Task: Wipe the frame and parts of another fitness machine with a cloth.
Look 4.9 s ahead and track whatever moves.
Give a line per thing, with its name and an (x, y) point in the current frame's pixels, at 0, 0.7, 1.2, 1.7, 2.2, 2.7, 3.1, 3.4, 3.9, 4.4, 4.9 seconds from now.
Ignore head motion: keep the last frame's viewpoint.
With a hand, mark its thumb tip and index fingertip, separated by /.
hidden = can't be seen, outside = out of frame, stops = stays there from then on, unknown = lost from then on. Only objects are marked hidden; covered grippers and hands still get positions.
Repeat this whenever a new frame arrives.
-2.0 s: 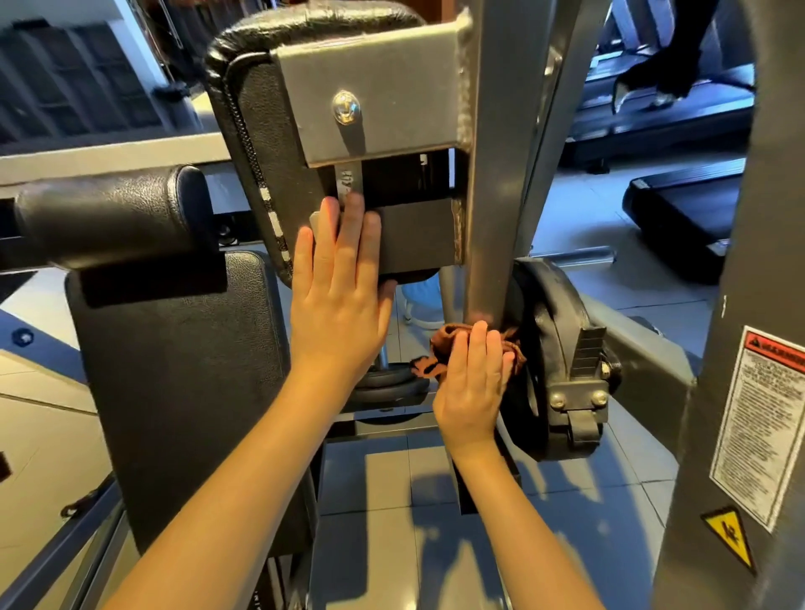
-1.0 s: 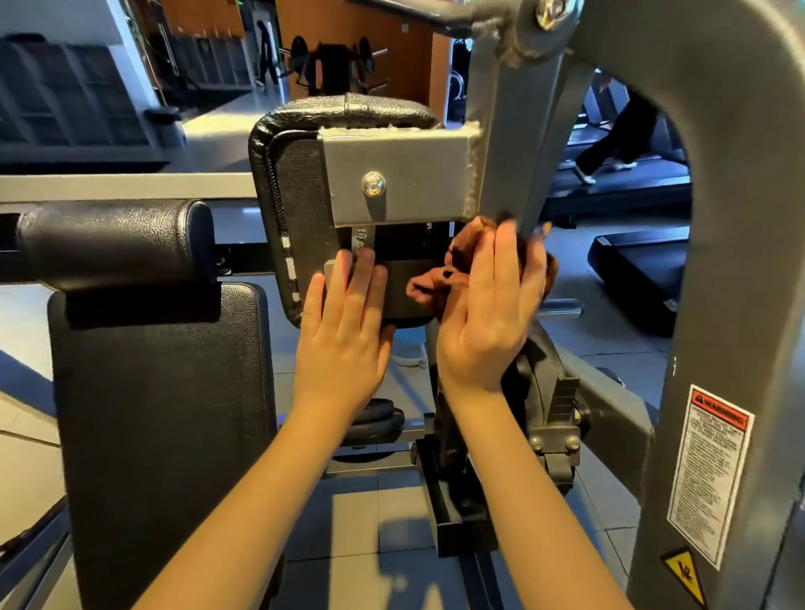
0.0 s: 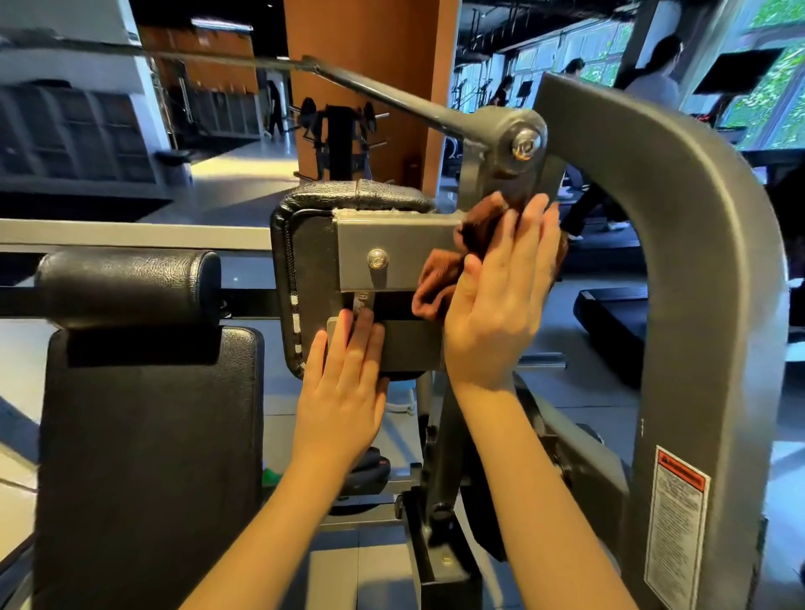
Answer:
reddish-brown cleaning cloth: (481, 252) (481, 287) (469, 356) (445, 423) (444, 455) (441, 474) (436, 499) (441, 511) (440, 531) (442, 543) (436, 565)
left hand: (381, 374)/(370, 315) (385, 374)/(370, 314) (386, 372)/(370, 312) (391, 389)/(370, 331) (386, 408)/(366, 354) (380, 463)/(366, 414) (386, 498)/(374, 450) (414, 537)/(410, 499) (395, 550)/(392, 521) (405, 546)/(430, 553) (407, 531)/(435, 535)
right hand: (479, 252)/(514, 218) (478, 283)/(505, 247) (462, 352)/(481, 322) (432, 420)/(443, 390) (431, 460)/(436, 430) (435, 484)/(433, 449) (427, 504)/(432, 475) (420, 538)/(430, 508) (441, 540)/(436, 525) (416, 571)/(423, 537) (438, 561)/(439, 548)

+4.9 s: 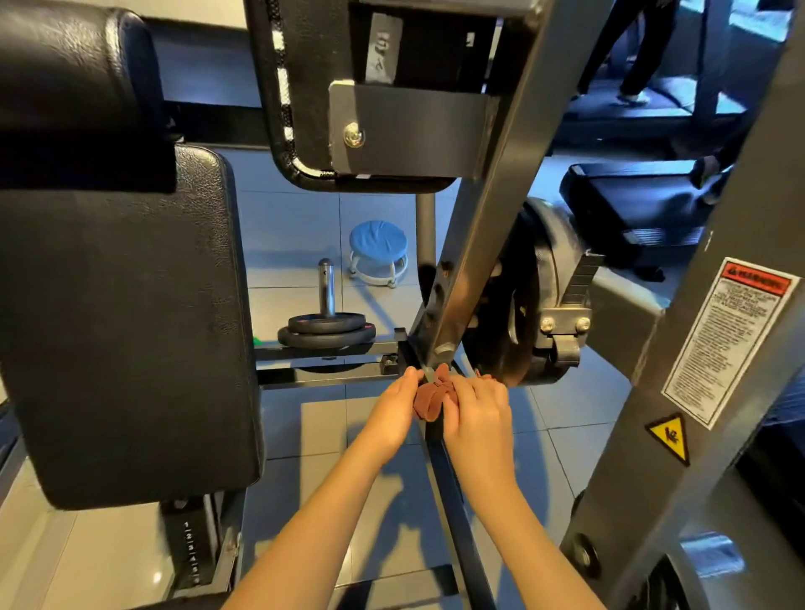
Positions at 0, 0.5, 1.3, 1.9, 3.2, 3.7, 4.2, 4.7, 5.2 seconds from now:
reddish-brown cleaning cloth: (443, 394) (453, 341) (462, 318) (477, 249) (546, 82) outside outside (505, 234) (465, 535)
left hand: (413, 367)/(438, 371) (413, 291)/(436, 294) (437, 284)/(457, 312) (438, 266)/(464, 257) (439, 134)/(422, 19) (433, 88)/outside (432, 97)/outside (348, 221)/(326, 144) (214, 552)/(204, 458)
right hand: (446, 390)/(445, 380) (460, 341)/(449, 335) (461, 316)/(454, 309) (474, 248)/(482, 241) (560, 79)/(569, 53) outside outside (519, 226)/(520, 192) (463, 467)/(462, 442)

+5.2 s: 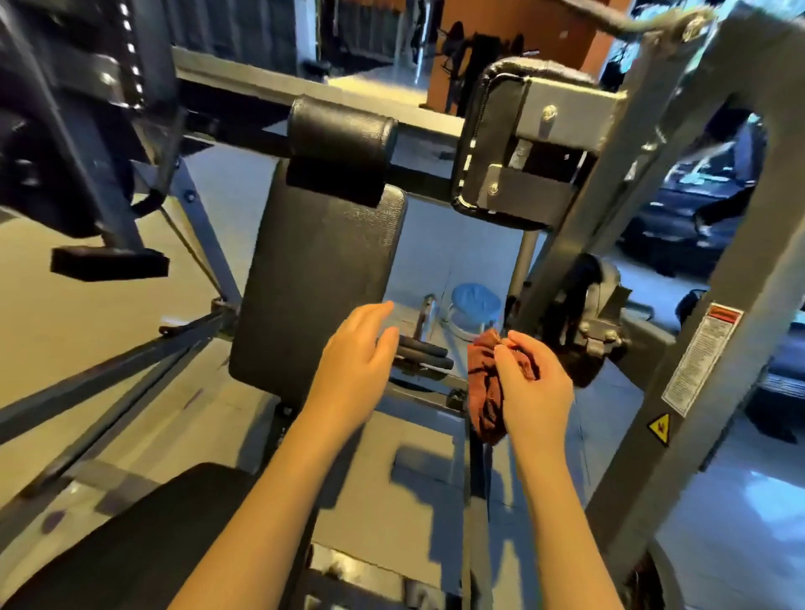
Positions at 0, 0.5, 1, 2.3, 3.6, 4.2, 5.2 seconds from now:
reddish-brown cleaning cloth: (494, 382) (346, 484) outside outside (7, 9) (9, 8) (3, 5)
left hand: (390, 322)/(392, 294) (162, 475)/(172, 424) outside outside outside stops
right hand: (503, 346)/(506, 330) (356, 432)/(346, 413) outside outside outside outside outside

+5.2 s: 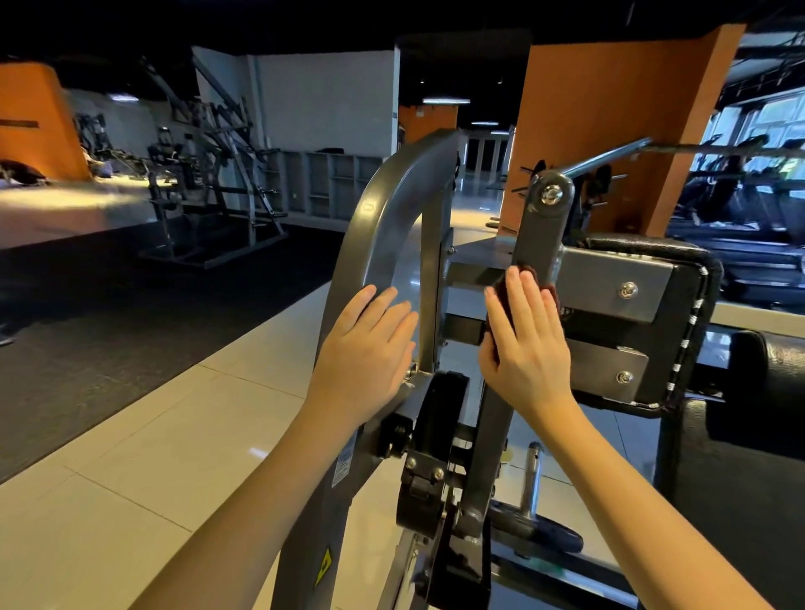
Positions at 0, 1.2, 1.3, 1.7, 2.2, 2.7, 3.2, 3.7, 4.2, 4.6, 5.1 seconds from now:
reddish-brown cleaning cloth: (518, 304) (526, 317) (522, 317) (512, 347) (510, 360) (523, 330) (517, 332) (514, 344) (502, 389) (495, 431) (495, 434)
right hand: (495, 322)/(495, 283) (496, 329)/(506, 297) (493, 328)/(497, 298) (479, 365)/(484, 333) (493, 376)/(483, 335) (498, 348)/(498, 320) (494, 352)/(491, 329) (487, 367)/(487, 338) (477, 416)/(484, 380) (472, 470)/(475, 420) (471, 469)/(475, 421)

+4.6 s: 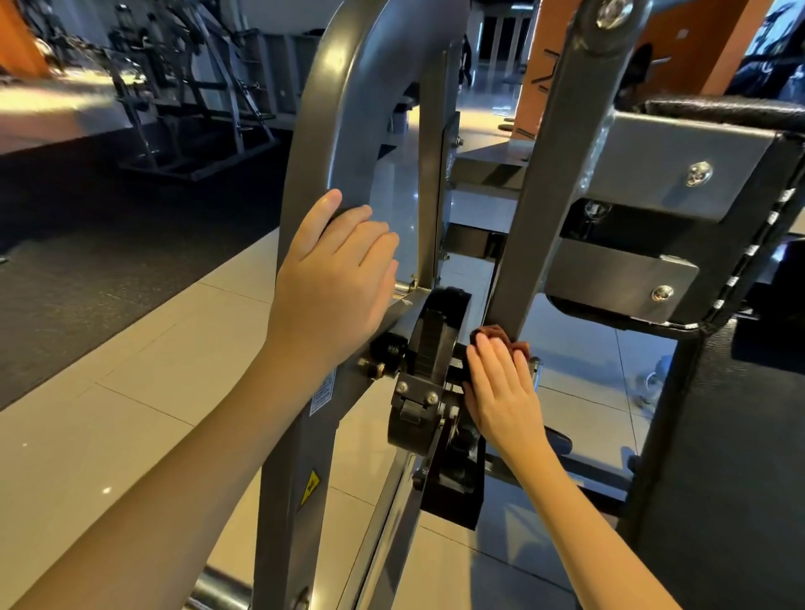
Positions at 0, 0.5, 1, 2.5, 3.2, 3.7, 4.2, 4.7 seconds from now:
reddish-brown cleaning cloth: (498, 351) (498, 355) (502, 322) (521, 232) (507, 316) (482, 367) (498, 341) (508, 337)
left hand: (388, 248)/(381, 229) (387, 246)/(380, 229) (389, 247)/(379, 230) (390, 252)/(380, 231) (387, 249)/(382, 232) (387, 251)/(382, 232) (389, 247)/(381, 233) (354, 241)/(347, 184)
right hand: (471, 390)/(476, 340) (469, 389)/(477, 341) (470, 340)/(483, 306) (479, 258)/(489, 211) (473, 333)/(489, 303) (453, 400)/(459, 359) (472, 367)/(472, 332) (486, 361)/(498, 323)

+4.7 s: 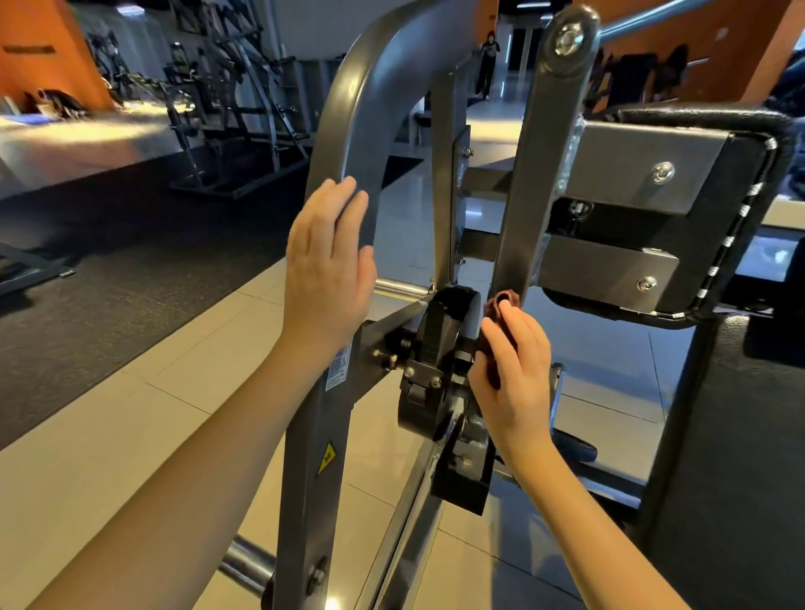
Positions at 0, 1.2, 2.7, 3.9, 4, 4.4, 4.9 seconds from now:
reddish-brown cleaning cloth: (501, 325) (361, 262) (316, 372) (303, 448) (304, 438) (300, 454) (301, 447)
left hand: (362, 239)/(356, 191) (314, 295)/(317, 249) (256, 466)/(283, 426) (302, 399)/(324, 379) (300, 403)/(328, 380) (304, 396)/(323, 383) (297, 403)/(334, 382)
right hand: (482, 347)/(491, 311) (370, 240)/(383, 199) (296, 380)/(316, 342) (287, 448)/(326, 436) (293, 430)/(333, 416) (285, 451)/(326, 438) (297, 435)/(341, 428)

